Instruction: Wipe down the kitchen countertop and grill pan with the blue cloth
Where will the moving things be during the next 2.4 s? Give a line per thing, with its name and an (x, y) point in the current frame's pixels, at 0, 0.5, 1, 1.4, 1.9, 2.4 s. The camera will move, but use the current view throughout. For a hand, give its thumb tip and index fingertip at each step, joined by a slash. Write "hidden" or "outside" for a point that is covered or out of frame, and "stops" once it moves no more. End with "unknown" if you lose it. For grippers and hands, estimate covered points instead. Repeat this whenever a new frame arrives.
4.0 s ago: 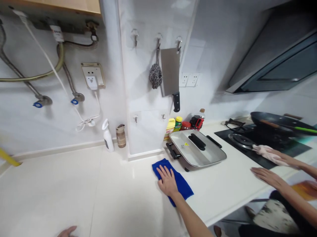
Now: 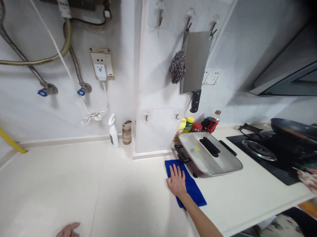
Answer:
blue cloth: (184, 184) (161, 182) (164, 212) (185, 224) (205, 220) (173, 227)
right hand: (171, 179)/(171, 167) (146, 183)/(147, 168) (150, 233)/(143, 209) outside/(165, 226) (200, 234)/(187, 217) outside/(152, 228)

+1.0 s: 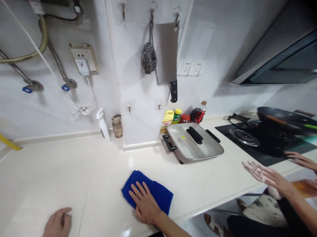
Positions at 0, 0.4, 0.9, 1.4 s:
blue cloth: (148, 194) (166, 202) (185, 198) (156, 206)
left hand: (67, 215)/(69, 211) (65, 219)/(69, 215) (64, 223)/(69, 218) (64, 223)/(69, 218)
right hand: (135, 211)/(129, 192) (164, 217)/(148, 205) (181, 210)/(170, 197) (152, 223)/(137, 207)

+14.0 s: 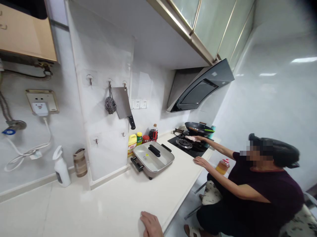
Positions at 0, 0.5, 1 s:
right hand: (148, 233)/(139, 219) (155, 223)/(150, 213) (156, 226)/(152, 216)

